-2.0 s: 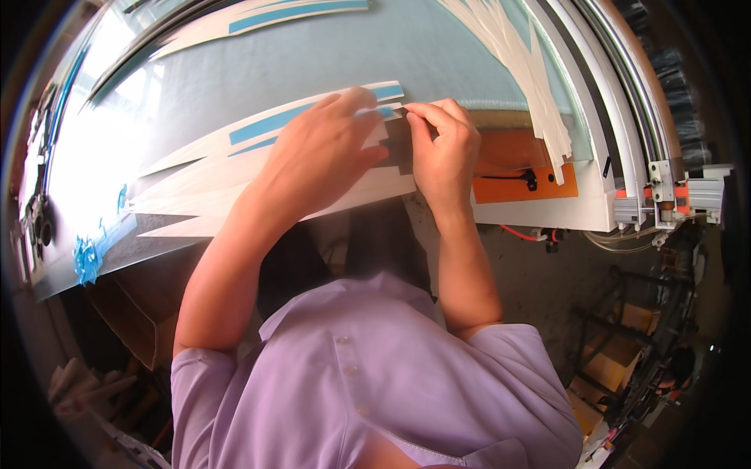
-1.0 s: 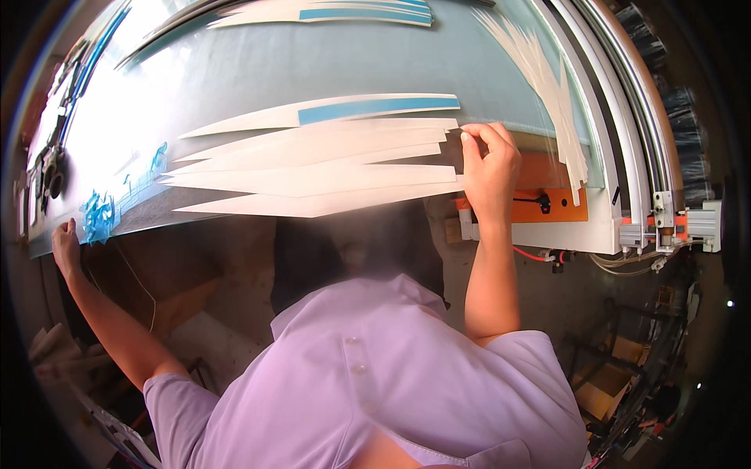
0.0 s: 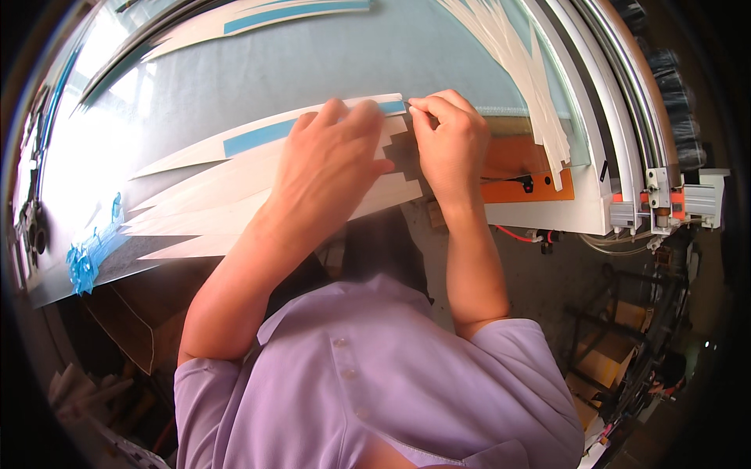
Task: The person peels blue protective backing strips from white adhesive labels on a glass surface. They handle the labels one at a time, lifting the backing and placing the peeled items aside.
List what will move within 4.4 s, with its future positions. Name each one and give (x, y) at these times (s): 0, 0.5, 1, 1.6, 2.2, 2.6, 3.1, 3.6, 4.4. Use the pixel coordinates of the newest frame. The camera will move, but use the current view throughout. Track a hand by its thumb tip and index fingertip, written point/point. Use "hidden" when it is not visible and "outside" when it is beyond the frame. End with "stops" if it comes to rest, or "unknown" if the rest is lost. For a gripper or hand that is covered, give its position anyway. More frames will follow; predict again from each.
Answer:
small metal blade: (406, 102) (408, 101) (406, 99) (410, 100) (406, 104) (411, 100) (424, 95) (415, 123) hidden
blue backing strip: (287, 128) (287, 128) (287, 128) (287, 128) (271, 120) (265, 118) hidden hidden hidden
left hand: (373, 163)/(373, 121) (377, 163)/(373, 122) (376, 161)/(371, 122) (375, 161)/(372, 123) (372, 91)/(370, 93) (209, 104)/(208, 100) (58, 261)/(48, 249) (260, 211)/(252, 196) (245, 194)/(234, 169)
right hand: (413, 109)/(414, 106) (412, 106)/(415, 108) (415, 106)/(413, 101) (420, 111)/(415, 102) (418, 107)/(412, 106) (421, 108)/(418, 106) (445, 99)/(428, 91) (407, 152)/(407, 129) (400, 139)/(402, 135)

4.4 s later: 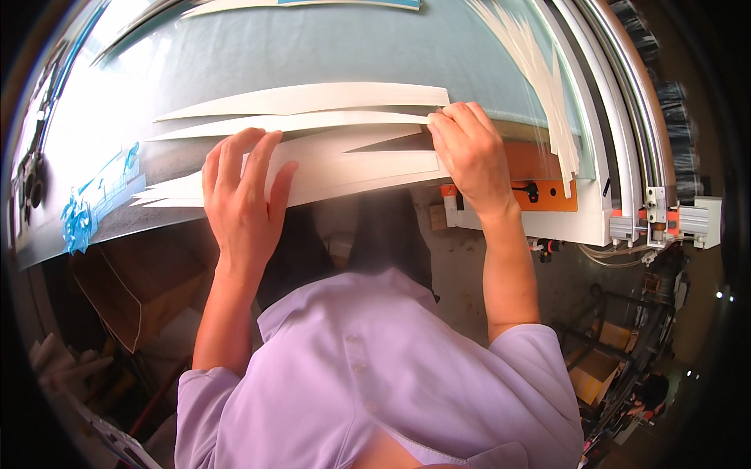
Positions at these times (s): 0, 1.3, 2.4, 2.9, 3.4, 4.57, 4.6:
small metal blade: hidden (438, 123) (434, 127) (427, 138) (434, 132) stops
long tapered white label: (299, 121) (294, 140) stops
left hand: (282, 160)/(277, 132) (401, 185)/(406, 132) (402, 183)/(407, 138) (406, 183)/(402, 150) (404, 181)/(402, 151) (403, 131)/(413, 119) (406, 129)/(415, 119)

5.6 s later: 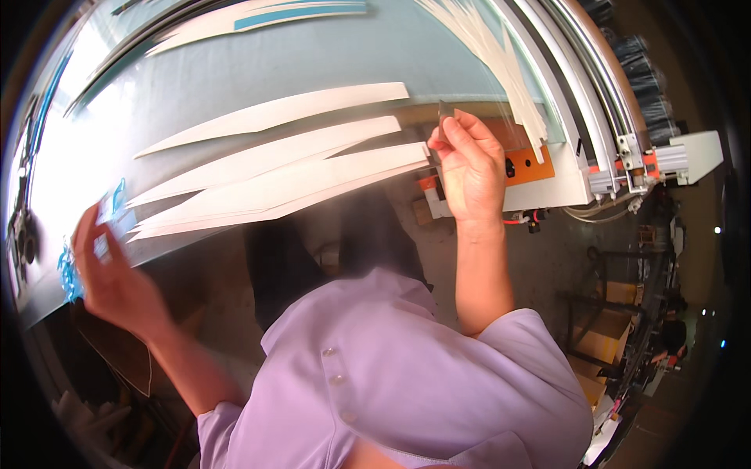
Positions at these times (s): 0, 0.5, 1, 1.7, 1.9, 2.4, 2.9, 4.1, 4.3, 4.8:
small metal blade: (445, 113) (494, 159) (511, 191) (507, 188) (509, 191) (508, 196) (509, 199) (502, 196) stops
small metal blade: (578, 148) (578, 148) (568, 139) (520, 186) (516, 202) (517, 194) (512, 206) (522, 209) (522, 191) (513, 200)
left hand: (104, 228)/(96, 201) (494, 180)/(488, 177) (500, 190)/(494, 192) (498, 189)/(492, 192) (500, 192)/(492, 195) (496, 199)/(491, 199) (497, 201)/(491, 203) (491, 193)/(485, 199) stops
right hand: (451, 123)/(447, 113) (512, 164)/(501, 151) (563, 147)/(564, 147) (516, 201)/(532, 191) (511, 207)/(529, 197) (513, 211)/(526, 204) (507, 217)/(517, 211) (514, 218)/(533, 207) (515, 205)/(530, 197) (507, 209)/(519, 202)

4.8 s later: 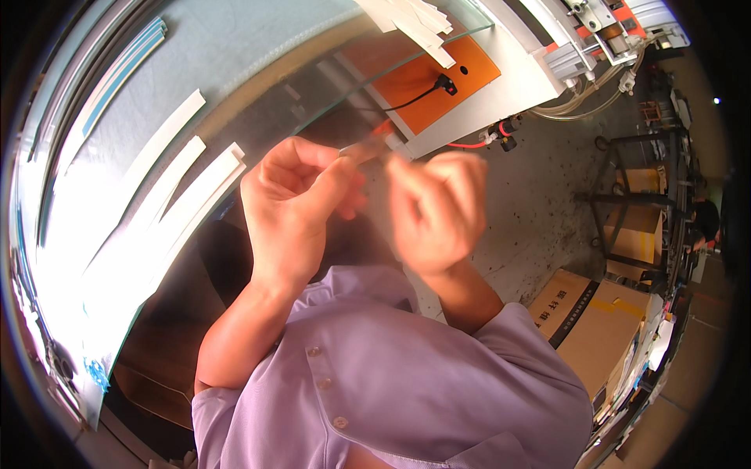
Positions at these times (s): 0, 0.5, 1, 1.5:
small metal blade: (363, 150) (367, 152) (367, 146) (363, 131)
small metal blade: (383, 152) (384, 139) (422, 120) (384, 134)
left hand: (346, 157)/(340, 167) (365, 165)/(355, 157) (351, 156)/(346, 145) (350, 145)/(353, 150)
right hand: (394, 163)/(397, 150) (396, 160)/(391, 145) (428, 142)/(433, 123) (393, 156)/(398, 142)

